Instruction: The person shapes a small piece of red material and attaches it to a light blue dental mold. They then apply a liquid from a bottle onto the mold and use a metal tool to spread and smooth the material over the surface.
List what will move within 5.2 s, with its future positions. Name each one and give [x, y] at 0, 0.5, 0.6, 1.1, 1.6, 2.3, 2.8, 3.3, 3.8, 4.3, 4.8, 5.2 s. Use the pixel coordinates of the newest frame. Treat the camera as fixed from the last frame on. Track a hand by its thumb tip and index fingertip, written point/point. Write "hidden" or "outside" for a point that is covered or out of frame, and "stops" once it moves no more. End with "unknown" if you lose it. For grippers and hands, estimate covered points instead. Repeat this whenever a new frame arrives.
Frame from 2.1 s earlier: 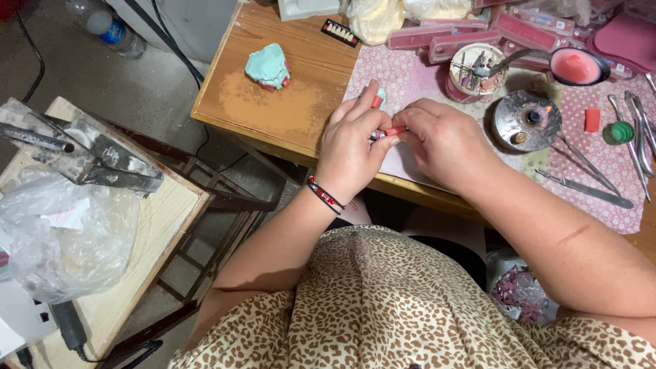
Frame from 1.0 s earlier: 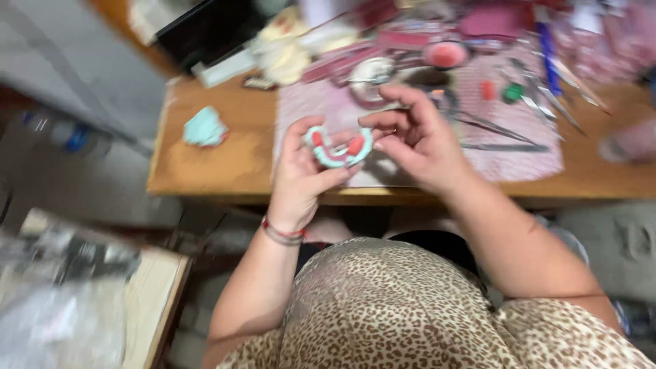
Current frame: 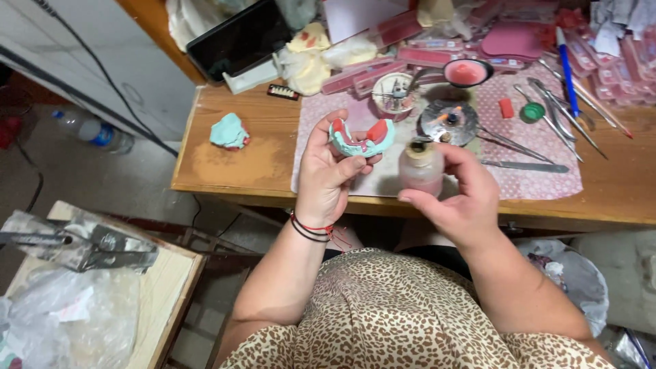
U-shaped light blue dental mold: [362, 140] [350, 141] [349, 142] [351, 140] [344, 138] [327, 133] [331, 129] [333, 131] [334, 135] [322, 139] [198, 164] [116, 209]
translucent bottle with nozzle: [420, 169] [391, 170] [397, 164] [410, 157] [389, 154] [370, 162] [341, 168] [345, 168] [368, 162] outside hidden hidden
left hand: [364, 160]/[340, 114] [347, 157]/[326, 112] [347, 158]/[328, 114] [345, 159]/[330, 118] [345, 160]/[321, 120] [349, 150]/[301, 119] [343, 153]/[307, 126] [345, 151]/[307, 127] [352, 150]/[309, 131] [345, 156]/[307, 128] [218, 172]/[177, 160] [139, 210]/[95, 208]
right hand: [401, 196]/[435, 149] [380, 188]/[407, 150] [386, 184]/[414, 148] [400, 180]/[428, 140] [381, 183]/[410, 133] [373, 190]/[404, 139] [345, 184]/[370, 146] [349, 186]/[375, 148] [369, 184]/[396, 143] [652, 164]/outside [578, 173]/[606, 177] [232, 164]/[215, 127]

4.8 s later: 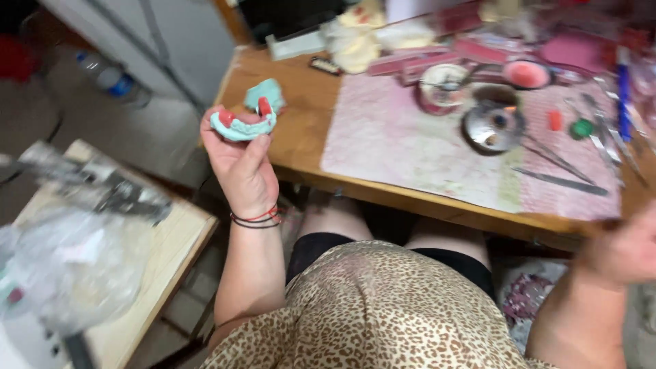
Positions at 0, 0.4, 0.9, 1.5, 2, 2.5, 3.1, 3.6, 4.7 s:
U-shaped light blue dental mold: [244, 123] [153, 155] [143, 162] [158, 160] [187, 150] [135, 163] [130, 91] [265, 96] [250, 110]
rounded light blue dental mold with pink palate: [263, 94] [263, 94] [258, 102] [318, 89] [392, 131] [398, 127] stops
left hand: [263, 134]/[224, 115] [178, 160]/[134, 150] [168, 169]/[127, 156] [182, 167]/[137, 152] [214, 158]/[162, 137] [160, 171]/[114, 156] [168, 110]/[106, 66] [258, 125]/[254, 108] [224, 129]/[244, 111]
right hand: [624, 199]/[653, 209] [270, 131]/[261, 89] [260, 116]/[252, 85] [314, 82]/[314, 85] [392, 107]/[406, 112] [287, 170]/[324, 117] [220, 236]/[211, 224] [296, 100]/[283, 91] [301, 111]/[260, 93]

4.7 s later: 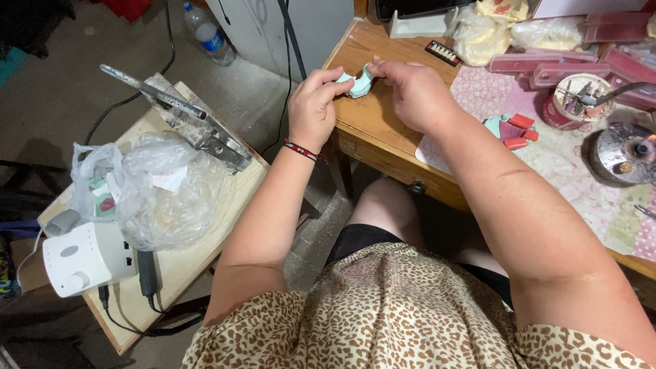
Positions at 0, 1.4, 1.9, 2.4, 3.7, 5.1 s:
rounded light blue dental mold with pink palate: [510, 130] [510, 130] [510, 130] [510, 130] [510, 130] [535, 119]
left hand: [324, 98]/[351, 83] [323, 91]/[350, 88] [324, 94]/[350, 86] [319, 104]/[341, 75] [522, 173]/[508, 91] [535, 154]/[530, 93]
right hand: [405, 96]/[370, 69] [391, 95]/[370, 73] [380, 96]/[368, 73] [402, 96]/[370, 62] outside outside

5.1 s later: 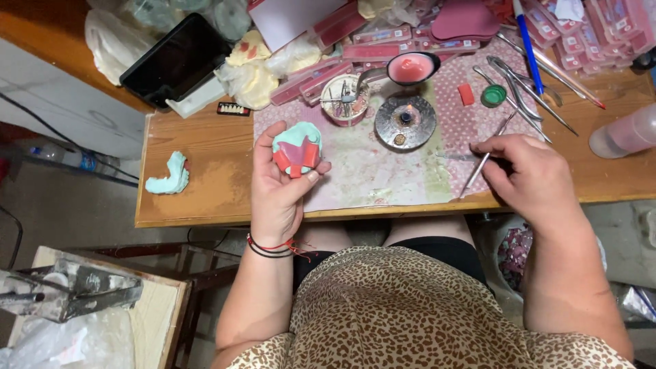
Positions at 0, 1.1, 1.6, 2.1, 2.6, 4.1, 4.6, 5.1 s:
rounded light blue dental mold with pink palate: [297, 149] [353, 128] [355, 130] [359, 131] [358, 130] [358, 131] [356, 127] [355, 125]
thin metal wax spatula: [485, 159] [468, 116] [463, 113] [468, 113] [470, 113] [465, 86] [469, 99] [460, 105]
left hand: [318, 175]/[283, 129] [366, 157]/[339, 99] [361, 154]/[345, 99] [365, 154]/[349, 105] [365, 156]/[344, 105] [360, 158]/[347, 107] [360, 152]/[344, 102] [358, 144]/[349, 98]
right hand: [487, 162]/[482, 149] [468, 109]/[451, 108] [456, 113]/[448, 104] [464, 105]/[460, 105] [473, 103]/[460, 105] [474, 80]/[463, 79] [480, 97]/[476, 95] [469, 102]/[461, 101]

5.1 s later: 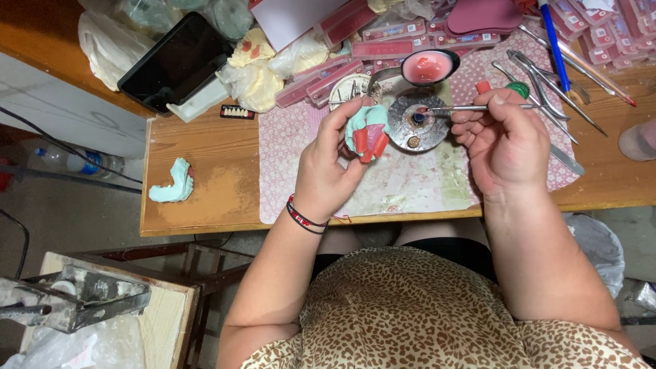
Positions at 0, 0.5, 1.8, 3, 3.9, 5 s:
rounded light blue dental mold with pink palate: [367, 132] [376, 140] stops
thin metal wax spatula: [480, 108] [455, 140] [458, 149] [453, 170] [459, 179] [476, 134]
left hand: [370, 152]/[360, 103] [373, 156]/[372, 109] [373, 161]/[368, 113] [371, 164]/[368, 115] [379, 162]/[366, 114] [380, 166]/[362, 116]
right hand: [491, 104]/[482, 103] [447, 134]/[438, 135] [456, 149]/[447, 143] [453, 171]/[433, 165] [453, 178]/[436, 173] [494, 131]/[476, 129]

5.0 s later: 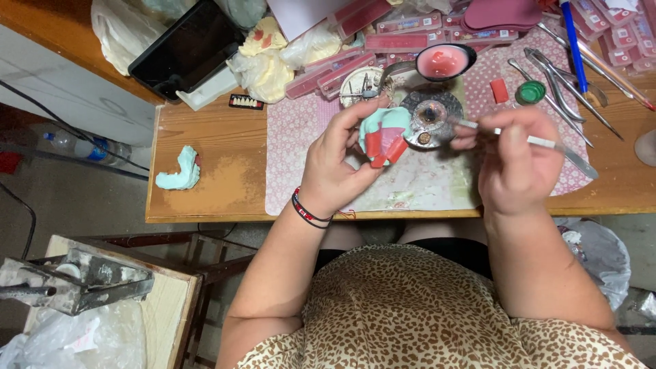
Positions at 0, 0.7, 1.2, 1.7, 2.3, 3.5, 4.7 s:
rounded light blue dental mold with pink palate: [384, 135] [366, 124] [363, 127] [359, 117] [344, 112] [371, 124] [372, 124]
thin metal wax spatula: [492, 129] [499, 112] stops
left hand: [390, 159]/[375, 107] [389, 156]/[356, 84] [386, 152]/[354, 105] [375, 147]/[348, 81] [367, 137]/[327, 78] [380, 146]/[356, 88] [376, 148]/[358, 86]
right hand: [511, 126]/[492, 125] [504, 99]/[484, 104] [507, 98]/[487, 104] [512, 99]/[491, 103] stops

